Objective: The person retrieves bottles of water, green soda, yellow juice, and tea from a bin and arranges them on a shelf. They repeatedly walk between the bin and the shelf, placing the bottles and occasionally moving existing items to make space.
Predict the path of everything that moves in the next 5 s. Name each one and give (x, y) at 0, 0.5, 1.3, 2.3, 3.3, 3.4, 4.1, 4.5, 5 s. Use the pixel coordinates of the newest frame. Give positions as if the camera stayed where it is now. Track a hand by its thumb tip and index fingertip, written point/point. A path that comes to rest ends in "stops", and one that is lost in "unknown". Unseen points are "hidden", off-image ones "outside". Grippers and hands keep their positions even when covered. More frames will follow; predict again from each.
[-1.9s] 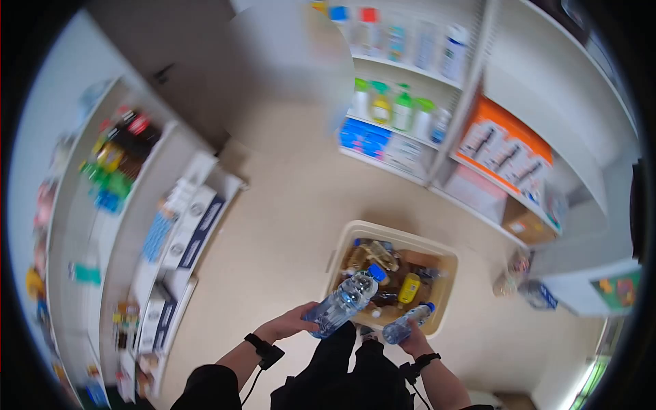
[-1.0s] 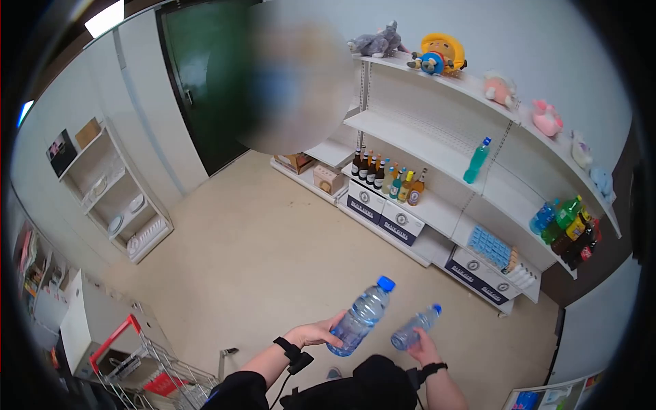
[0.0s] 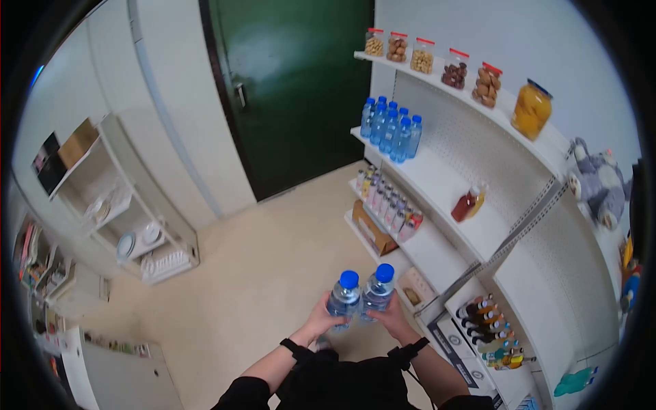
clear water bottle with blue cap: (344, 297) (357, 192) (379, 157) (414, 147) (414, 147) (414, 147) hidden hidden hidden
clear water bottle with blue cap: (378, 290) (427, 165) (423, 144) (427, 139) (427, 139) (427, 139) hidden hidden hidden
left hand: (349, 321)/(342, 294) (357, 219)/(353, 203) (374, 179)/(376, 173) (394, 125)/(401, 115) (405, 122)/(412, 112) (411, 125)/(418, 114) (406, 347)/(426, 351) outside outside
right hand: (367, 312)/(380, 288) (415, 173)/(431, 170) (412, 159)/(427, 154) (400, 163)/(415, 164) (406, 171)/(423, 168) (420, 202)/(435, 198) outside outside outside

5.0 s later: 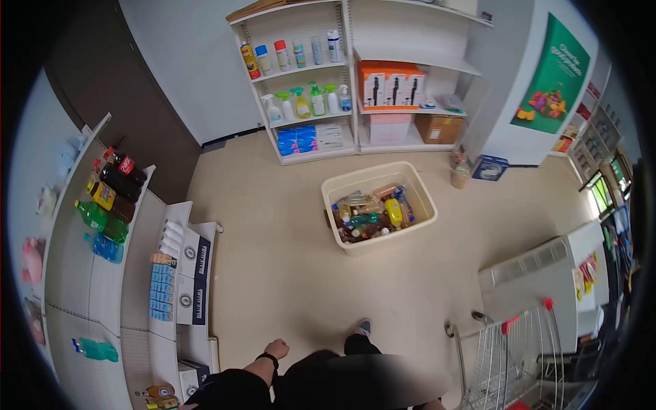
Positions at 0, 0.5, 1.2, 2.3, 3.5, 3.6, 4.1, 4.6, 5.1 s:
clear water bottle with blue cap: hidden (350, 198) (350, 198) (360, 184) (352, 207) (349, 204) (333, 205) outside outside
clear water bottle with blue cap: hidden (407, 214) (407, 214) (407, 191) (373, 190) (371, 192) (339, 191) outside outside
pale yellow tea bottle with white cap: hidden (360, 173) (364, 184) (341, 192) (341, 192) (341, 192) hidden hidden hidden
left hand: (286, 348)/(283, 343) (327, 233)/(324, 219) (351, 192)/(351, 196) (360, 182)/(357, 183) (357, 205)/(346, 200) (356, 202)/(344, 197) (350, 202)/(324, 204) outside outside
right hand: (410, 383)/(411, 384) (419, 224)/(421, 219) (411, 216)/(410, 218) (409, 196)/(415, 193) (370, 189)/(372, 191) (371, 190)/(372, 191) (354, 195)/(338, 190) (313, 407)/(277, 409) outside

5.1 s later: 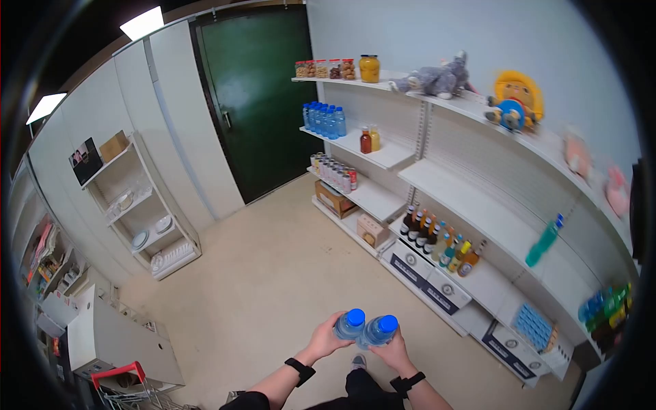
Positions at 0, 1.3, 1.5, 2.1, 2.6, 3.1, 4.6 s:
clear water bottle with blue cap: (350, 325) (318, 136) (322, 133) (327, 131) (340, 132) (344, 137) hidden
clear water bottle with blue cap: (378, 331) (347, 124) (346, 122) (346, 120) (346, 120) (346, 120) hidden
left hand: (356, 342)/(348, 313) (319, 137)/(318, 130) (321, 134)/(322, 128) (324, 131)/(329, 127) (329, 132)/(331, 126) (333, 144)/(334, 147) (300, 178)/(310, 177)
right hand: (369, 347)/(385, 324) (343, 131)/(353, 126) (344, 129)/(353, 124) (344, 134)/(353, 126) (333, 137)/(340, 135) (334, 142)/(344, 136) (297, 252)/(301, 261)

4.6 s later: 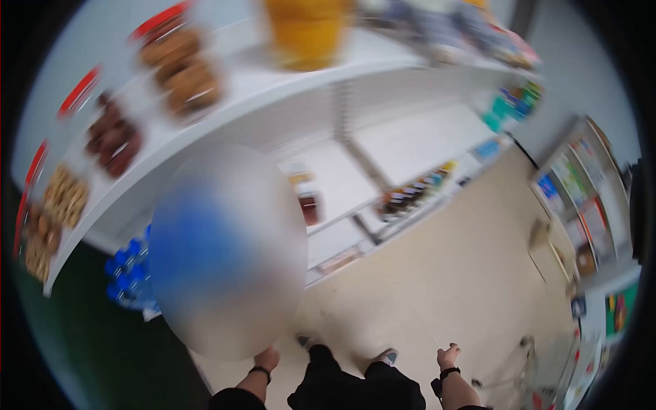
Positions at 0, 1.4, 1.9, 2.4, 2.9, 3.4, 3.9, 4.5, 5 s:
green soda bottle with blue cap: hidden (548, 247) (548, 247) (548, 247) (548, 247) (554, 250) (565, 241) (588, 222) (578, 226)
left hand: (275, 352)/(270, 335) (556, 249)/(554, 244) (557, 240)/(553, 238) (569, 236)/(567, 234) (549, 243)/(546, 238) (555, 250)/(552, 248) (569, 240)/(569, 237) (593, 225)/(591, 217) (581, 230)/(575, 225)
right hand: (440, 352)/(450, 345) (550, 331)/(549, 337) (579, 283)/(579, 286) (575, 262)/(574, 262) (555, 259)/(554, 255) (555, 260)/(554, 257) (562, 248)/(562, 243) (586, 229)/(585, 220) (577, 233)/(574, 223)

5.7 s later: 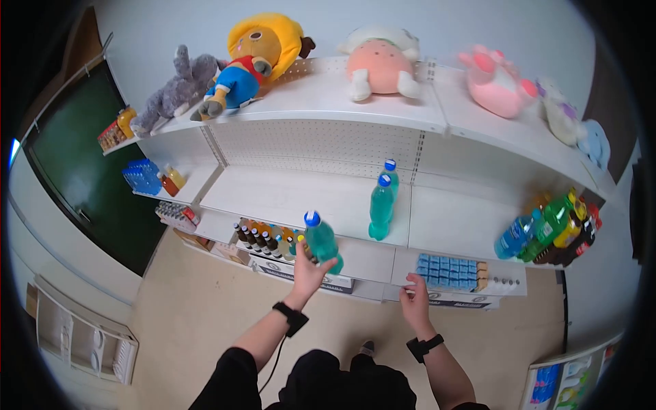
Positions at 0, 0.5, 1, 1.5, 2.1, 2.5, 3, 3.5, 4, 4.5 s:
green soda bottle with blue cap: (322, 242) (360, 177) (364, 188) (374, 184) (387, 179) (397, 176) stops
left hand: (336, 261)/(310, 241) (367, 200)/(360, 179) (369, 205)/(370, 191) (380, 204)/(382, 198) (345, 200)/(347, 197) (380, 300)/(384, 299) (439, 408)/(441, 404) outside outside outside
right hand: (401, 293)/(408, 278) (403, 213)/(402, 210) (391, 216)/(392, 209) (388, 222)/(393, 210) (418, 245)/(435, 236) outside outside outside outside outside

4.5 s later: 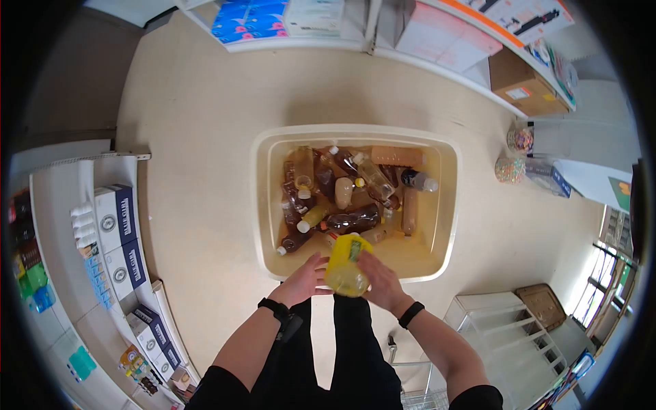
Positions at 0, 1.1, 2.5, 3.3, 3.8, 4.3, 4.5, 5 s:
yellow-labelled juice bottle with white cap: (348, 265) (82, 360) (45, 308) (51, 316) stops
large blue drink bottle: (42, 298) (42, 298) (49, 283) (49, 284) (38, 312) (38, 312) (38, 311) hidden
left hand: (320, 260)/(331, 265) (88, 373)/(79, 364) (42, 314)/(42, 306) (52, 326)/(48, 315) (57, 323)/(51, 314) stops
right hand: (356, 286)/(356, 263) (83, 367)/(69, 350) (57, 304)/(49, 286) (55, 302)/(47, 285) unknown

